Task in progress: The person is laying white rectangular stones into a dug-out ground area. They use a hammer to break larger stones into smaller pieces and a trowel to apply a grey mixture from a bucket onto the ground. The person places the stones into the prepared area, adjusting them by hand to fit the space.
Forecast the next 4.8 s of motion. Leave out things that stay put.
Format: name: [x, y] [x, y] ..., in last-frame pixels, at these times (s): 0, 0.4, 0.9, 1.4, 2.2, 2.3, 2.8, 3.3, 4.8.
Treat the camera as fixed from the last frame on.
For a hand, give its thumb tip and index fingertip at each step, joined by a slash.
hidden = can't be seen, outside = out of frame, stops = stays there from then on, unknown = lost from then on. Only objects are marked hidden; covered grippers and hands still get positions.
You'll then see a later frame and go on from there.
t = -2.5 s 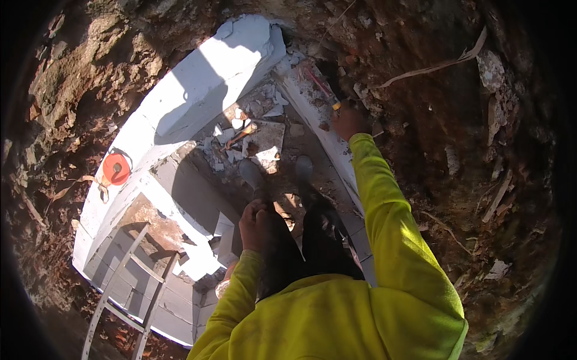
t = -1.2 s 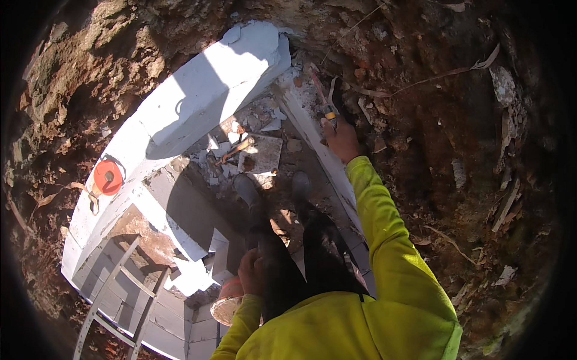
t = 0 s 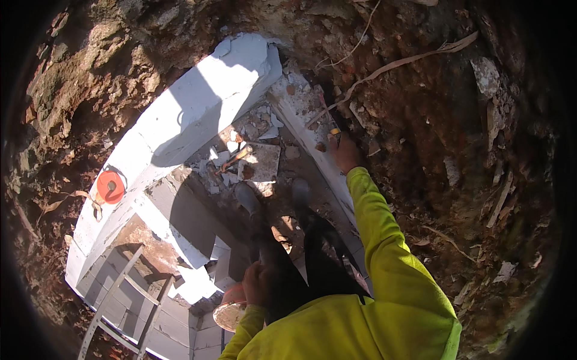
red-handled claw hammer: [328, 117] [319, 107] [309, 102] [315, 110] [361, 187] [337, 165] [289, 153] [304, 170] [372, 174]
left hand: [265, 273]/[261, 265] [264, 269]/[259, 260] [259, 278]/[255, 270] [258, 280]/[253, 273] [249, 269]/[248, 264] [244, 263]/[244, 257] [251, 284]/[248, 274] [251, 289]/[247, 278] [268, 280]/[266, 269]
right hand: [332, 137]/[341, 132] [322, 132]/[333, 124] [313, 123]/[320, 118] [323, 137]/[333, 128] [355, 212]/[365, 201] [343, 203]/[355, 182] [320, 188]/[331, 167] [333, 195]/[343, 180] [369, 202]/[378, 196]

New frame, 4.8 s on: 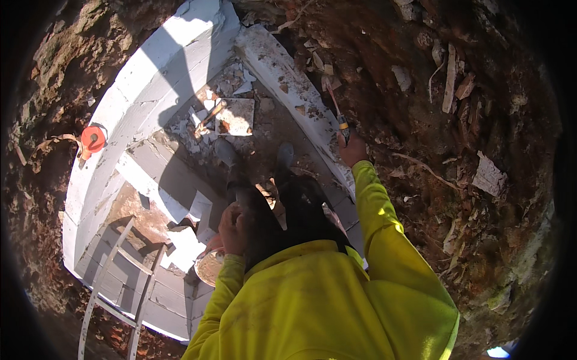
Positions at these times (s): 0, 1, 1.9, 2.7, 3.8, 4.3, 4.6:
red-handled claw hammer: [337, 109] [336, 125] [389, 142] [305, 122] [324, 135] [294, 87] [337, 126]
left hand: [239, 220]/[237, 209] [246, 251]/[242, 241] [241, 250]/[236, 240] [254, 262]/[247, 252] [251, 264]/[244, 254] [246, 267]/[239, 254] [244, 280]/[236, 272]
right hand: [337, 136]/[346, 132] [338, 157]/[348, 150] [374, 176]/[384, 165] [324, 158]/[334, 145] [337, 160]/[343, 147] [320, 126]/[328, 112] [341, 145]/[350, 139]

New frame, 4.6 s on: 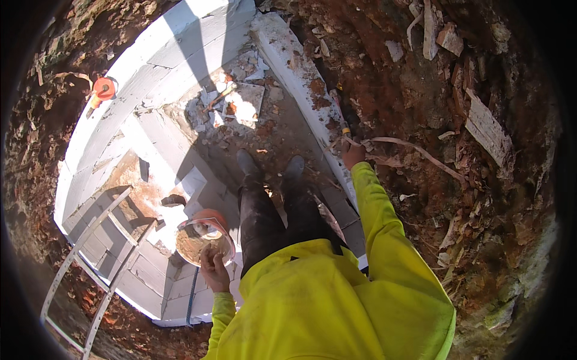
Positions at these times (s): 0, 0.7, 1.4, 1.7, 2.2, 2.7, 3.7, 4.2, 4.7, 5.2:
red-handled claw hammer: [342, 119] [332, 130] [290, 81] [325, 105] [243, 160] [213, 205] [197, 200] [201, 206] [225, 213] [229, 211]
left hand: [217, 256]/[211, 245] [211, 244]/[207, 233] [209, 246]/[206, 236] [207, 252]/[203, 241] [241, 182]/[243, 178] [226, 205]/[225, 206] [212, 211]/[212, 213] [217, 221]/[216, 220] [247, 228]/[248, 229] [248, 227]/[247, 228]
right hand: [343, 138]/[353, 134] [336, 165]/[348, 149] [306, 110]/[308, 91] [325, 131]/[334, 117] [281, 193]/[279, 170] [265, 58]/[272, 40] [329, 147]/[351, 148] [273, 107]/[285, 88] [238, 60]/[232, 45] [269, 63]/[266, 59]

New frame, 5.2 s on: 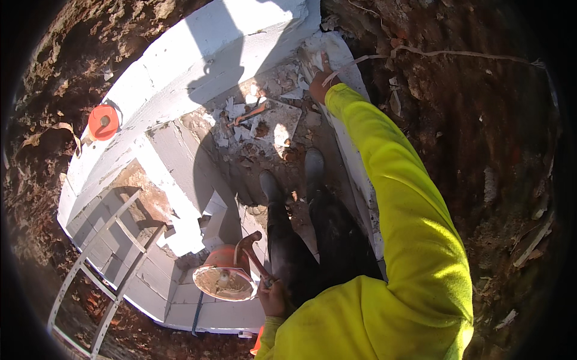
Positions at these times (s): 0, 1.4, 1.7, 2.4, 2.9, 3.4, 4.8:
red-handled claw hammer: [259, 265] [215, 172] [211, 164] [240, 141] [261, 230] [273, 275] [281, 172]
left hand: [277, 283]/[277, 284] [226, 261]/[224, 253] [215, 251]/[224, 245] [264, 226]/[257, 208] [293, 258]/[292, 256] [263, 269]/[255, 269] [291, 274]/[284, 266]
right hand: [319, 94]/[314, 86] [273, 307]/[270, 290] [257, 305]/[256, 290] [300, 306]/[303, 292] [332, 283]/[329, 261] [311, 187]/[325, 163] [296, 147]/[297, 132]

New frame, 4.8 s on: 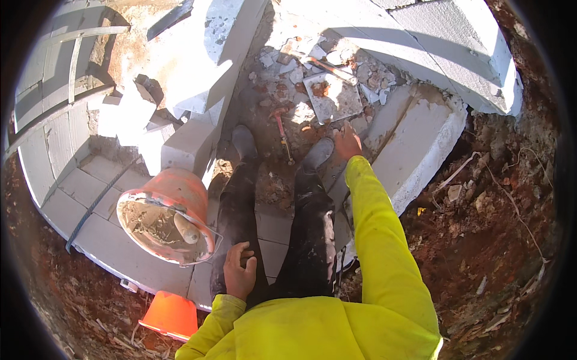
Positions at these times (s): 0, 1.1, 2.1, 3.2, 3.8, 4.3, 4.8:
square white stone block: [333, 95] [323, 169] [481, 168] [495, 153] [494, 171] [485, 168] [487, 162]
left hand: [253, 259]/[249, 245] [280, 239]/[267, 215] [299, 232]/[291, 212] [300, 229]/[291, 205] [403, 188]/[396, 159] [457, 158]/[427, 146] [461, 152]/[431, 143]
right hand: [336, 131]/[347, 120] [349, 188]/[356, 167] [472, 160]/[501, 162] [464, 171]/[487, 162] [465, 174]/[488, 169] [456, 195]/[480, 202] [462, 183]/[477, 193]

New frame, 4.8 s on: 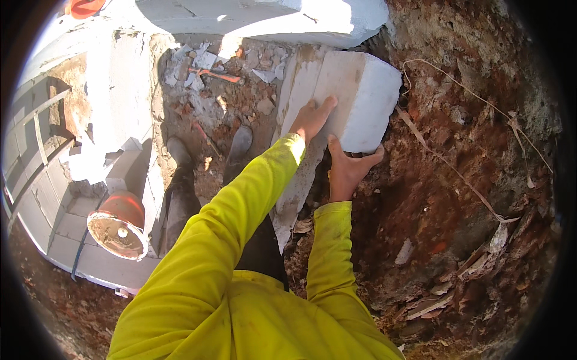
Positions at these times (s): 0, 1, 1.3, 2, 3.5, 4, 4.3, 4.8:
square white stone block: [357, 99] [355, 97] [352, 98] [357, 96] [357, 96] [357, 96] [351, 96] [223, 150]
left hand: [334, 100]/[312, 103] [313, 114]/[305, 113] [262, 161]/[264, 159] [133, 245]/[133, 222] unknown
right hand: [334, 133]/[375, 137] [335, 134]/[376, 131] [335, 134]/[374, 130] [296, 182]/[329, 165] [278, 227]/[286, 213] [310, 183]/[351, 168] [334, 122]/[383, 114] [229, 169]/[251, 134]

